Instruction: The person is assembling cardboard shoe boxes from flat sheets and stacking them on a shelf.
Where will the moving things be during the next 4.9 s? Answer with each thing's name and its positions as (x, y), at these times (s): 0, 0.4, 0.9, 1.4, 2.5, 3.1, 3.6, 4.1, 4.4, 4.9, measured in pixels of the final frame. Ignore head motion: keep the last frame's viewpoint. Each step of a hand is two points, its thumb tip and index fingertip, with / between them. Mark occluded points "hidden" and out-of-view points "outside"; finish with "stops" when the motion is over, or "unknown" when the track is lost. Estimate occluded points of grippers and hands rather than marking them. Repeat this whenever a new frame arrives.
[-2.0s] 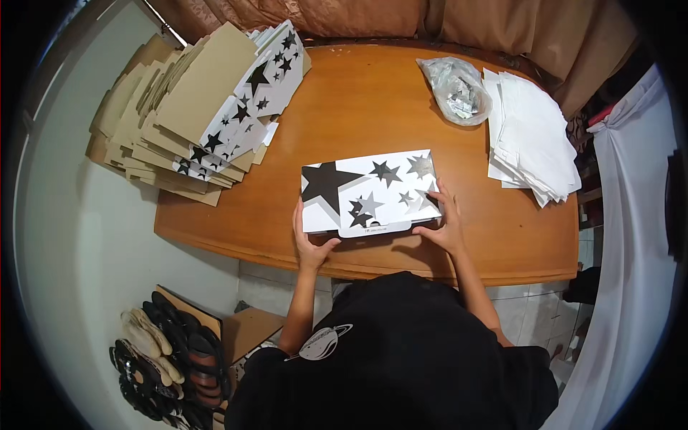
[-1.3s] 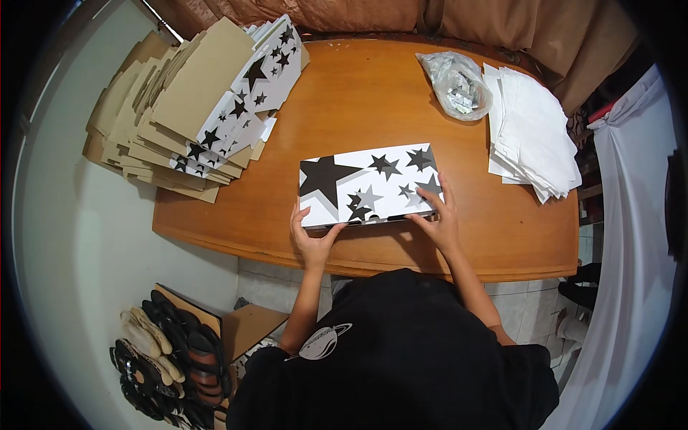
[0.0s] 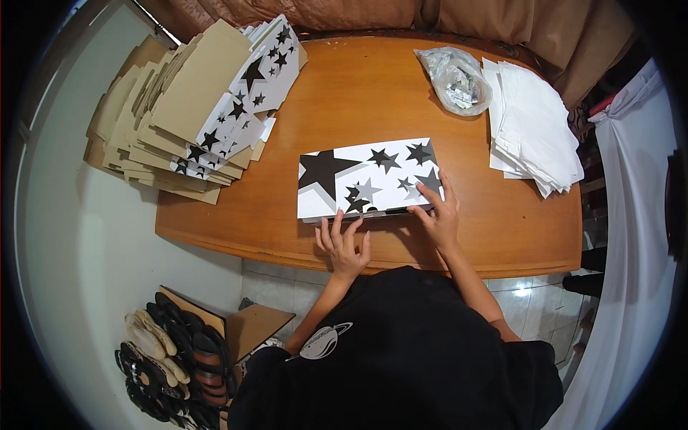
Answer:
left hand: (367, 234)/(361, 221) (364, 232)/(359, 220) (358, 225)/(352, 211) (354, 221)/(349, 208) (344, 215)/(336, 205) (342, 214)/(338, 205) (342, 214)/(339, 206) (365, 217)/(353, 206) stops
right hand: (409, 210)/(420, 187) (410, 210)/(421, 188) (409, 211)/(417, 189) (420, 213)/(408, 199) (421, 210)/(408, 199) (419, 215)/(407, 202) (413, 219)/(417, 210) (407, 215)/(413, 210) (405, 215)/(411, 213) (400, 217)/(401, 203)

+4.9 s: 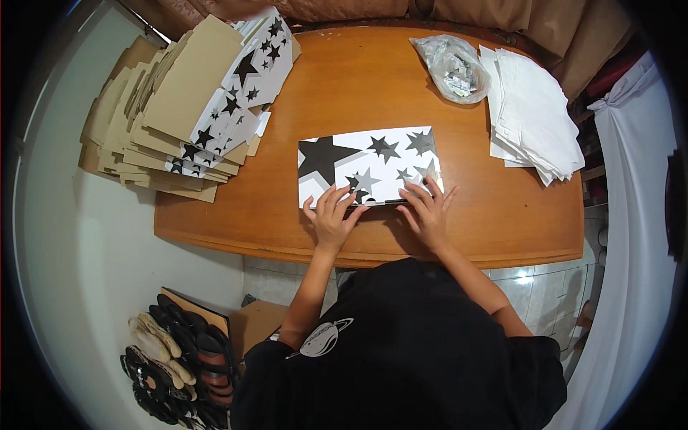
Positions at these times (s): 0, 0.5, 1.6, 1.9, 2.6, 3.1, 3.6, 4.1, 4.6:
white shoe box with black stars: (369, 167) (368, 166) (375, 161) (370, 161) (344, 168) (117, 98) hidden hidden hidden
left hand: (365, 209)/(353, 198) (365, 208)/(358, 198) (353, 160)/(353, 138) (409, 196)/(412, 133) (362, 218)/(404, 111) (136, 177)/(96, 103) unknown
right hand: (400, 208)/(402, 194) (384, 210)/(378, 202) (412, 132)/(411, 116) (440, 169)/(439, 146) (420, 156)/(404, 149) (224, 60)/(196, 43) unknown

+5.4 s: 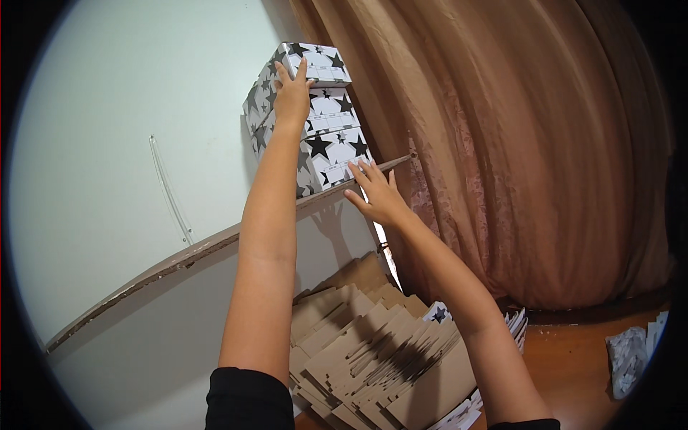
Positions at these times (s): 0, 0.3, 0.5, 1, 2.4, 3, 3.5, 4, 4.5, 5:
star-printed cardboard shoe box blank: hidden hidden hidden hidden (490, 407) outside outside outside outside outside
left hand: (312, 80)/(305, 58) (311, 83)/(302, 62) (308, 83)/(299, 64) (308, 95)/(298, 76) outside outside outside outside outside outside
right hand: (347, 196)/(352, 164) (347, 198)/(344, 173) (351, 200)/(347, 174) (356, 210)/(348, 173) outside outside unknown

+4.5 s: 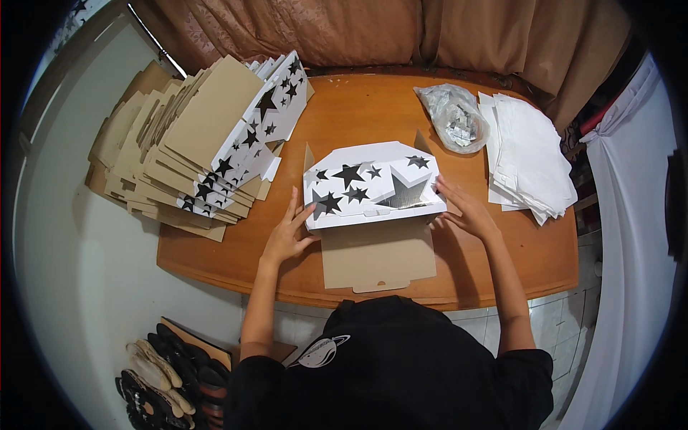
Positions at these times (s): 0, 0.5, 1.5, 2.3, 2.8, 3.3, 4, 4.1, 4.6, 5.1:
star-printed cardboard shoe box blank: (375, 202) (368, 201) (375, 195) (367, 196) (370, 220) (372, 231) stops
left hand: (317, 238)/(315, 204) (314, 225)/(306, 206) (320, 202)/(312, 186) (334, 236)/(318, 234) (311, 242)/(305, 242) (330, 270)/(281, 226) (334, 273)/(282, 231) (334, 273)/(277, 232) (340, 272)/(315, 243) (347, 271)/(335, 239)
right hand: (446, 214)/(439, 184) (436, 213)/(429, 190) (435, 194)/(437, 172) (423, 236)/(433, 214) (434, 235)/(437, 236) (437, 261)/(454, 206) (416, 192)/(418, 167) (424, 200)/(422, 181) (421, 226)/(414, 207) (439, 220)/(433, 207)

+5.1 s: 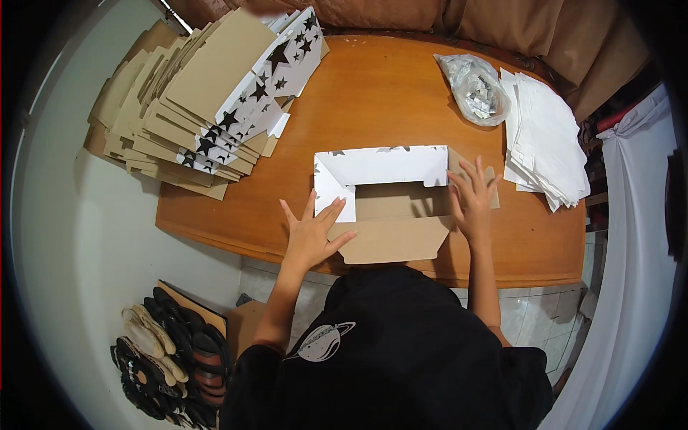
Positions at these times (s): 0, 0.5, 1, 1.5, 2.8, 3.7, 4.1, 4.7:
star-printed cardboard shoe box blank: (385, 198) (387, 197) (385, 194) (386, 193) (383, 184) stops
left hand: (354, 235)/(343, 201) (365, 234)/(352, 199) (390, 238)/(396, 183) (390, 240)/(393, 184) (380, 225)/(372, 197) (377, 224)/(370, 199) (381, 223)/(368, 199) (381, 212)/(364, 185)
right hand: (454, 191)/(449, 176) (477, 202)/(496, 180) (409, 230)/(416, 193) (394, 237)/(404, 201) (393, 223)/(394, 200) stops

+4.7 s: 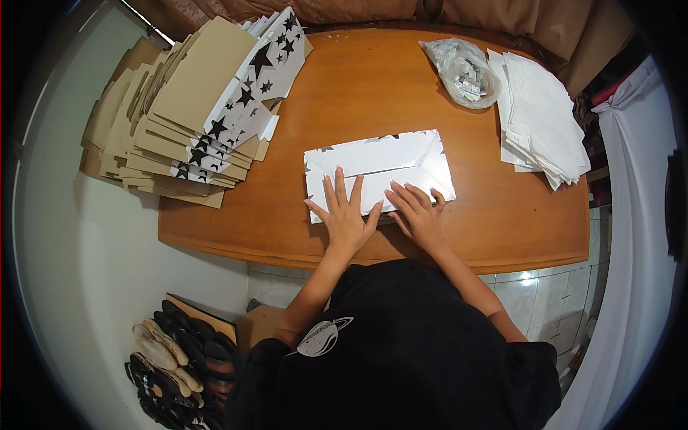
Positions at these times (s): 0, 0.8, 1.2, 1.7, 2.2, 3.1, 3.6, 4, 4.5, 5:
star-printed cardboard shoe box blank: (378, 175) (377, 177) (378, 176) (376, 172) (422, 105) (395, 160) stops
white tissue paper sheet: (543, 118) (543, 118) (543, 118) (543, 118) (543, 118) (543, 118) (543, 118) (543, 118) (548, 123) (512, 158)
left hand: (378, 205)/(358, 179) (354, 187)/(340, 152) (415, 221)/(410, 158) (429, 207)/(446, 170) (426, 198)/(388, 115) (333, 111)/(324, 108) (416, 156)/(411, 134) (494, 164)/(502, 145) (511, 165)/(515, 147) (499, 149)/(501, 132)
right hand: (393, 214)/(391, 194) (377, 181)/(382, 147) (464, 162)/(476, 144) (471, 204)/(478, 188) (432, 191)/(487, 141) (421, 222)/(426, 207) (436, 202)/(435, 186) (509, 168)/(511, 159) (530, 159)/(531, 158) (482, 203)/(488, 196)

